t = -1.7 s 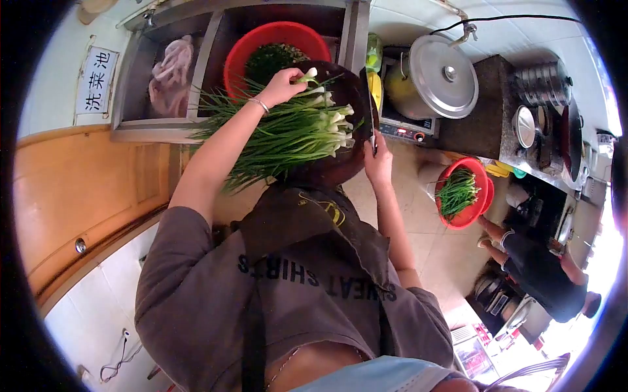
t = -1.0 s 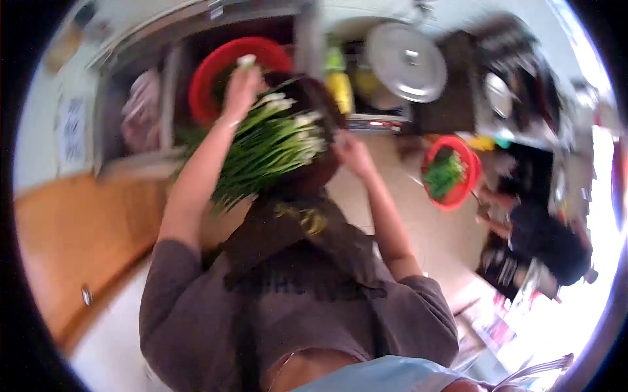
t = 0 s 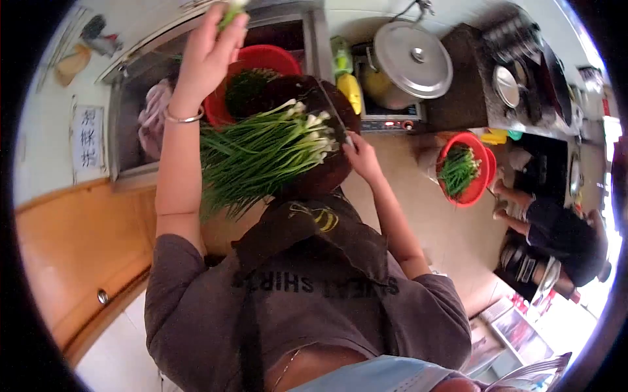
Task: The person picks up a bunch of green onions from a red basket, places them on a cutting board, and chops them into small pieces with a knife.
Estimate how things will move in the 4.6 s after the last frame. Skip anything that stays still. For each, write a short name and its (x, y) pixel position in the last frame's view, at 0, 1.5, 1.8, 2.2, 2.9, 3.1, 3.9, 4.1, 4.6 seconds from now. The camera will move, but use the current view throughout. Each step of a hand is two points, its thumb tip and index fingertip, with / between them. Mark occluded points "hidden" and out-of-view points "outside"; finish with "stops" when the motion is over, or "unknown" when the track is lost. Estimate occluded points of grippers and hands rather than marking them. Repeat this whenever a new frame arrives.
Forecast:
bunch of green onions: (270, 150) (270, 150) (270, 159) (257, 152) (271, 155) stops
steel kitchen cleaver: (333, 111) (338, 117) (339, 118) (339, 114) (347, 134) (343, 140) stops
left hand: (238, 21)/(244, 15) (270, 110)/(261, 99) (295, 167)/(292, 117) (293, 162)/(287, 116) (276, 122)/(261, 116) (295, 122)/(297, 116) (304, 123)/(303, 121) (302, 118)/(301, 118) (283, 115)/(282, 118)
right hand: (345, 144)/(347, 131) (347, 150)/(348, 137) (346, 149)/(348, 136) (345, 146)/(349, 134) (352, 171)/(357, 159) (347, 176)/(351, 166) stops

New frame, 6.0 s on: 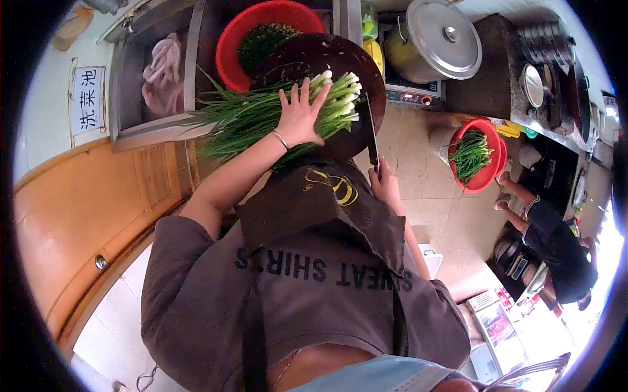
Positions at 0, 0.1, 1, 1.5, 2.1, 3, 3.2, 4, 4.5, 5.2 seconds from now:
steel kitchen cleaver: (371, 132) (370, 125) (368, 97) (370, 94) (348, 66) (346, 42) (338, 39) (342, 40) (340, 36) (359, 66)
left hand: (320, 141)/(329, 83) (316, 133)/(320, 79) (303, 95)/(276, 85) (332, 134)/(333, 73) (323, 116)/(320, 71) (324, 114)/(317, 71) (328, 115)/(319, 69) (326, 67)/(324, 65) (181, 91)/(180, 91) (338, 117)/(324, 66)
right hand: (372, 169)/(378, 155) (369, 162)/(375, 151) (373, 133)/(375, 127) (375, 130)/(378, 125) (371, 95)/(372, 86) (354, 73)/(362, 63) (335, 71)/(350, 60) (339, 74)/(353, 60) (339, 71)/(353, 59) (377, 98)/(379, 91)

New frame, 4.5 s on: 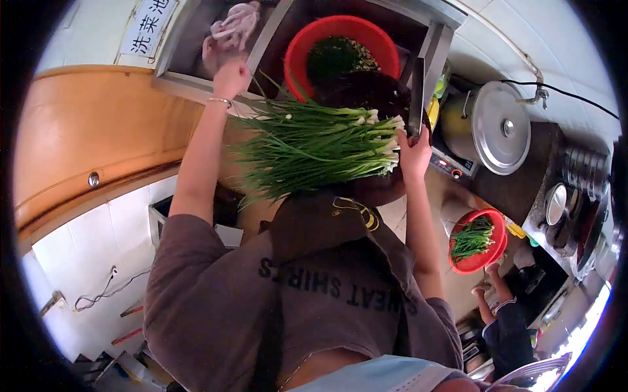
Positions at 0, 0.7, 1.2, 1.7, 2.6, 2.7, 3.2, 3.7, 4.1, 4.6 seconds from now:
bunch of green onions: (319, 143) (326, 134) (330, 133) (327, 134) stops
steel kitchen cleaver: (416, 98) (419, 135) (406, 132) (409, 121) (401, 133) (394, 122) (403, 135) (401, 116) (388, 113) (399, 140)
left hand: (245, 72)/(244, 71) (378, 171)/(388, 119) (377, 162)/(384, 121) (376, 161)/(383, 122) (376, 160)/(383, 122) (376, 161)/(383, 123) (376, 160)/(381, 123) (377, 162)/(378, 115) (376, 161)/(377, 122) (377, 162)/(375, 115)
right hand: (400, 131)/(416, 125) (421, 174)/(425, 167) (416, 169)/(418, 162) (418, 157)/(422, 150) (412, 170)/(417, 163) (408, 159)/(411, 152) (411, 169)/(416, 164) (411, 152)/(415, 149) (398, 148)/(404, 144) (411, 180)/(415, 175)

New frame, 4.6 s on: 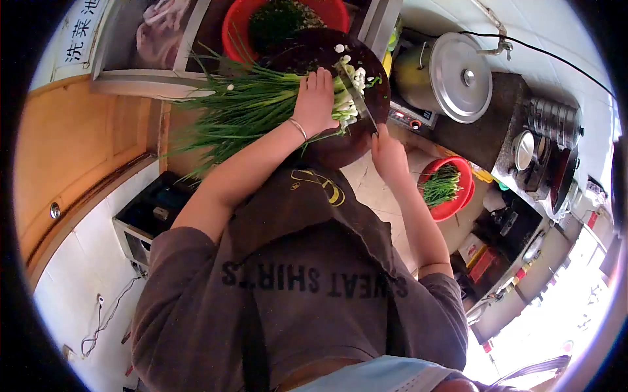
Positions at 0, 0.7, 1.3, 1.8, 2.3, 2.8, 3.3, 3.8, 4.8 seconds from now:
steel kitchen cleaver: (356, 96) (363, 77) (339, 67) (353, 95) (360, 94) (351, 99) (341, 57) (346, 84) (349, 73)
left hand: (334, 122)/(326, 72) (332, 128)/(318, 66) (325, 123)/(317, 77) (326, 127)/(314, 78) (321, 133)/(324, 78) (321, 128)/(320, 80) (321, 123)/(317, 80) stops
right hand: (375, 137)/(378, 131) (375, 120)/(381, 114) (353, 102)/(358, 100) (370, 139)/(375, 135) (372, 138)/(376, 130) (367, 138)/(371, 134) (356, 94)/(363, 89) (361, 122)/(364, 119) (365, 112)/(369, 106)

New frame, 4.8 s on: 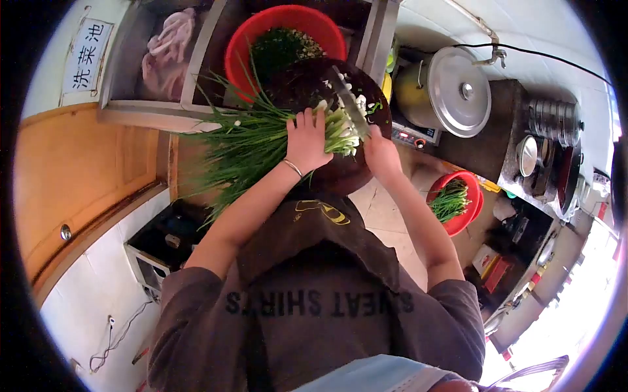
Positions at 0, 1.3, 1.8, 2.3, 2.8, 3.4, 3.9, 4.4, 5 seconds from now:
bunch of green onions: (270, 137) (272, 140) (269, 140) (264, 144) (261, 145) (262, 148) (260, 145) (271, 149) (268, 140)
steel kitchen cleaver: (349, 102) (351, 127) (337, 91) (341, 117) (347, 132) (345, 129) (324, 93) (341, 122) (340, 94)
left hand: (326, 152)/(319, 110) (328, 152)/(321, 111) (328, 153)/(320, 111) (323, 150)/(310, 110) (320, 151)/(306, 110) (321, 151)/(306, 110) (322, 152)/(306, 112) (325, 152)/(313, 111) (327, 152)/(314, 109)
right hand: (367, 140)/(371, 133) (365, 162)/(369, 156) (355, 124)/(359, 121) (360, 159)/(362, 153) (363, 172)/(368, 169) (363, 170)/(368, 165) (341, 129)/(345, 125) (349, 166)/(351, 161) (351, 135)/(353, 128)

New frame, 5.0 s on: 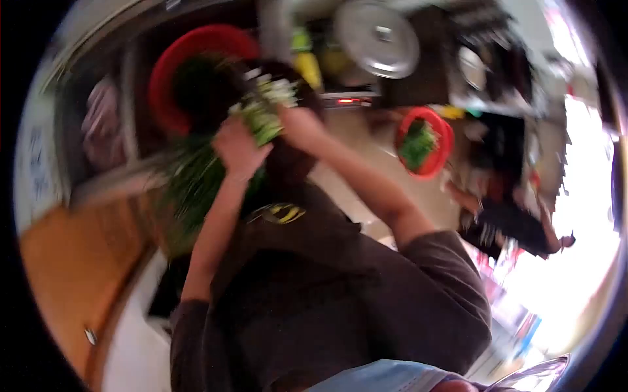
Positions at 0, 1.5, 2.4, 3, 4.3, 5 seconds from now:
steel kitchen cleaver: (255, 90) (251, 114) (253, 116) (255, 116) (243, 102) (240, 110)
left hand: (268, 147)/(238, 115) (260, 149)/(230, 124) (260, 149)/(230, 127) (262, 149)/(230, 125) (261, 149)/(230, 125) (265, 159)/(225, 123)
right hand: (281, 121)/(281, 114) (287, 135)/(291, 129) (287, 133)/(289, 125) (294, 132)/(295, 124) (274, 124)/(278, 117) (269, 132)/(269, 124)

